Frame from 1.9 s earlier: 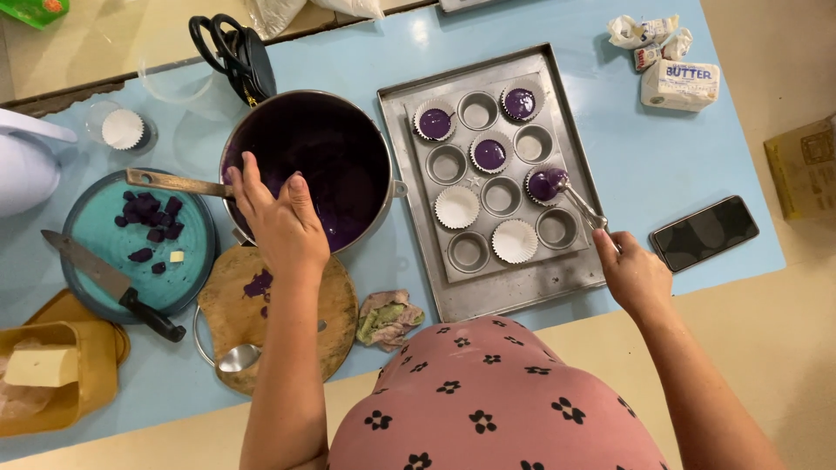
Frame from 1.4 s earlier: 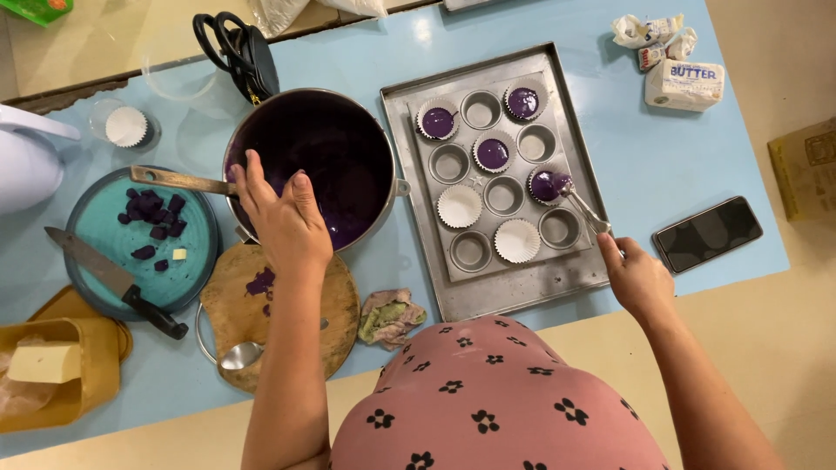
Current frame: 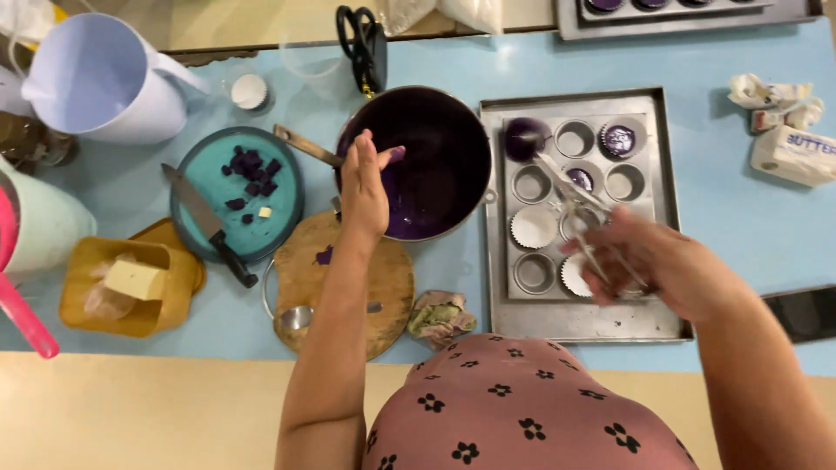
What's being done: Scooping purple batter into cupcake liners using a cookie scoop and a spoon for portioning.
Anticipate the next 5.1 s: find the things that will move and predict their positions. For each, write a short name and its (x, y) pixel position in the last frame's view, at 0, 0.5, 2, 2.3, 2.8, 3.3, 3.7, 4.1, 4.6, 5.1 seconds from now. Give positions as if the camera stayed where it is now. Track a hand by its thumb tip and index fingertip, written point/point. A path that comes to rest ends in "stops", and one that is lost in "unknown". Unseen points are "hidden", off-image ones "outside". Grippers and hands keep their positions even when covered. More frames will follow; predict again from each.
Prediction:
metal cookie scoop: (577, 202) (462, 181) (487, 183) (485, 187) (491, 207) (498, 198) (486, 204) (482, 207) (487, 202) (490, 199)
left hand: (359, 140)/(367, 130) (342, 129)/(367, 135) (328, 135)/(402, 143) (337, 122)/(404, 134) (375, 127)/(439, 123) (320, 143)/(387, 115) (362, 158)/(389, 104) (469, 251)/(470, 166) (279, 220)/(323, 114) unknown
right hand: (598, 218)/(565, 254) (471, 208)/(496, 187) (492, 211)/(528, 185) (493, 209)/(514, 209) (507, 200)/(479, 241) (522, 188)/(488, 231) (513, 197)/(474, 242) (507, 196)/(479, 240) (509, 194)/(474, 241) (517, 193)/(485, 237)

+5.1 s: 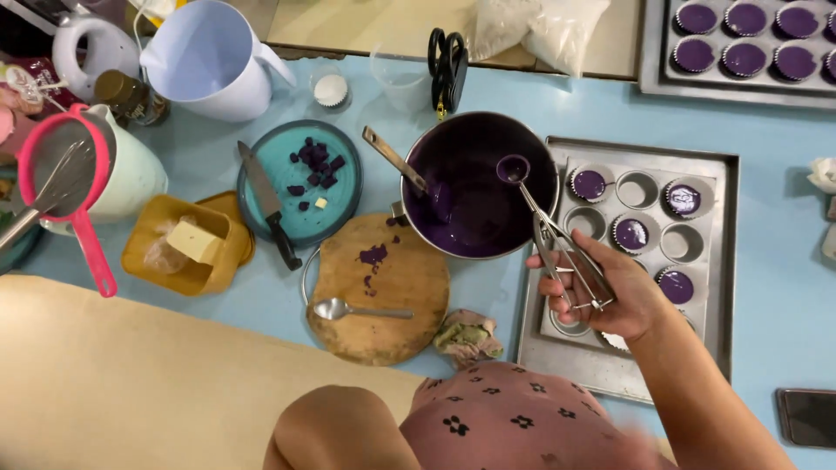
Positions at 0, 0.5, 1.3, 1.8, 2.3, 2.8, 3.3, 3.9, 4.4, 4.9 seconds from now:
metal cookie scoop: (549, 226) (540, 228) (545, 220) (552, 218) (546, 227) (546, 219) (531, 259) (545, 247) (562, 254) (571, 270)
steel pot of purple batter: (479, 184) (479, 184) (479, 184) (479, 184) (479, 179) (521, 212) (527, 214) (519, 205) (513, 201) (523, 202)
wooden-handled spatula: (406, 171) (406, 171) (406, 171) (406, 171) (402, 155) (492, 180) (498, 183) (473, 165) (454, 165) (482, 161)
crumpled stained cloth: (468, 337) (468, 337) (479, 331) (472, 293) (469, 302) stops
right hand: (578, 225)/(536, 262) (572, 226)/(531, 263) (572, 223)/(531, 262) (580, 222)/(536, 262) (577, 228)/(532, 273) (535, 223)/(555, 236) (514, 236)/(519, 264) (568, 243)/(548, 270) (593, 254)/(562, 277) (605, 273)/(574, 295)

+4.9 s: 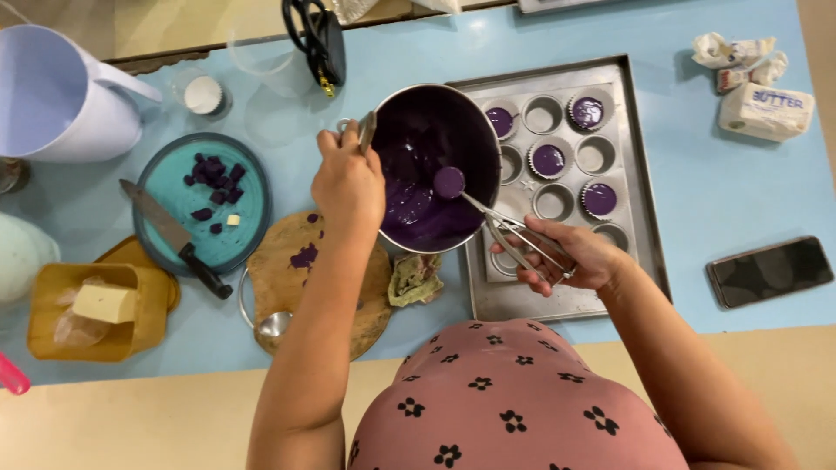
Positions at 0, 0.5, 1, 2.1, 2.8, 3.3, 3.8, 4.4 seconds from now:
metal cookie scoop: (498, 221) (515, 232) (570, 243) (557, 241) (554, 242) (561, 252) (571, 243) (431, 143)
steel pot of purple batter: (428, 167) (430, 173) (416, 169) (416, 166) (416, 169) (415, 171) (412, 170) (392, 148)
wooden-handled spatula: (366, 137) (370, 146) (343, 144) (343, 146) (342, 152) (340, 151) (337, 151) (303, 136)
left hand: (366, 148)/(352, 127) (367, 154)/(355, 129) (352, 146)/(341, 142) (350, 147)/(343, 148) (349, 151)/(340, 145) (349, 150)/(343, 156) (347, 151)/(338, 148) (317, 141)/(319, 154)
right hand: (528, 214)/(507, 244) (549, 226)/(523, 256) (598, 245)/(562, 270) (561, 256)/(579, 264) (561, 258)/(579, 270) (580, 249)/(549, 287) (596, 247)/(562, 291) (414, 170)/(445, 132)

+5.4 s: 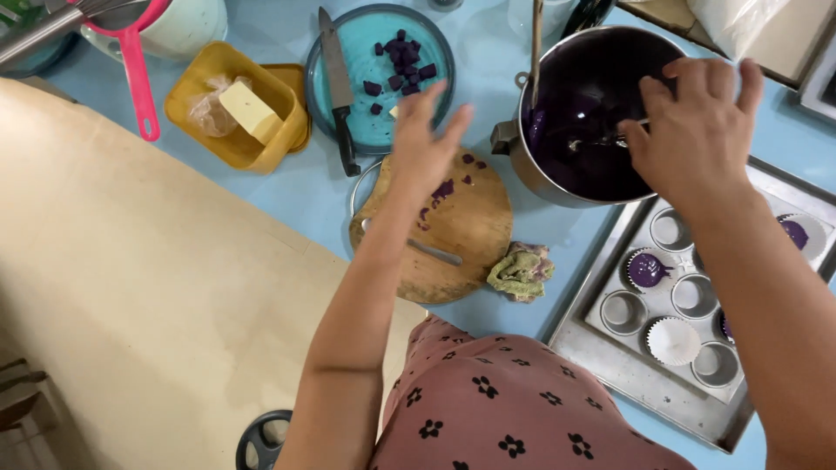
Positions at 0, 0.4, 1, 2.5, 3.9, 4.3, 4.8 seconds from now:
metal spoon: (418, 245) (418, 245) (418, 245) (435, 171) (410, 210) (437, 205) (551, 174)
left hand: (466, 108)/(443, 83) (370, 228)/(371, 210) (425, 288)/(439, 277) (353, 225)/(347, 189) (352, 223)/(348, 189) (354, 210)/(357, 183) (528, 176)/(572, 152)
right hand: (623, 128)/(646, 87) (514, 291)/(518, 262) (473, 292)/(482, 272) (468, 212)/(471, 196) (452, 239)/(450, 236) (488, 253)/(481, 238) (583, 243)/(579, 212)

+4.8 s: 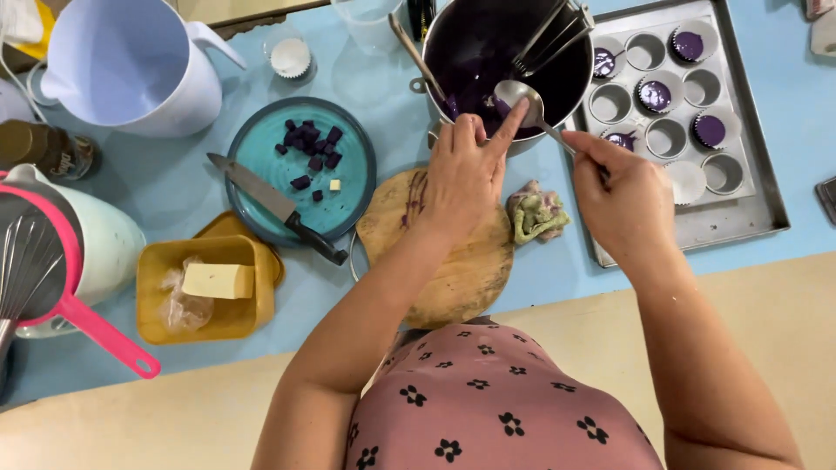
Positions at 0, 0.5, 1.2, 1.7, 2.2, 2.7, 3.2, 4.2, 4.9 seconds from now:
metal spoon: (549, 128) (563, 113) (531, 145) (536, 179) (467, 185) (445, 222) (448, 202) (485, 205) (587, 137)
left hand: (496, 147)/(522, 103) (480, 147)/(479, 116) (480, 153)/(513, 104) (440, 162)/(462, 135) (369, 258)/(375, 222) (360, 291)/(360, 257) (356, 299)/(356, 266) (419, 261)/(424, 220) (485, 160)/(496, 119)
right hand: (591, 161)/(564, 142) (599, 149)/(576, 130) (563, 158)/(541, 169) (577, 199)/(558, 206) (490, 203)/(481, 192) (475, 233)/(465, 222) (471, 216)/(467, 207) (525, 217)/(515, 209) (611, 166)/(595, 156)

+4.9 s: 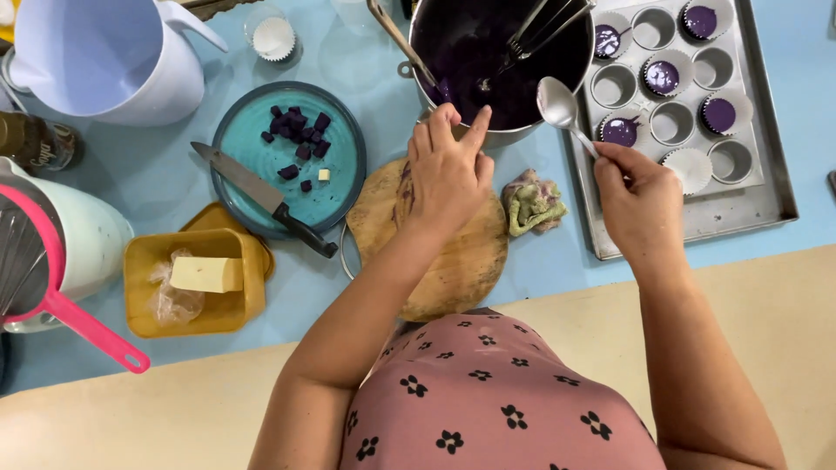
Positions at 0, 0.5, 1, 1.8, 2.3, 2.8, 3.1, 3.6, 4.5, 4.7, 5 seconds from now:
metal spoon: (580, 134) (545, 153) (618, 178) (588, 235) (599, 259) (641, 236) (628, 201) (657, 199) (667, 200) (609, 214) (678, 193)
crumpled stained cloth: (533, 204) (533, 204) (533, 204) (541, 214) (546, 203) (577, 209) (577, 230) (578, 228) (590, 235) (573, 240) (615, 238)
left hand: (474, 155)/(486, 112) (486, 164)/(517, 110) (492, 183)/(500, 145) (535, 209)/(538, 177) (555, 179)/(536, 168) (580, 193)/(581, 193) (569, 203)/(578, 182) (546, 175)/(549, 188) (571, 265)/(563, 223) (568, 242)/(549, 238) (584, 229)/(579, 183)
right hand: (607, 164)/(591, 152) (572, 169)/(548, 180) (643, 204)/(610, 205) (601, 268)/(589, 255) (615, 296)/(595, 277) (617, 271)/(623, 258) (610, 237)/(615, 233) (631, 233)/(634, 233) (625, 246)/(638, 226) (608, 253)/(617, 244) (667, 225)/(645, 241)

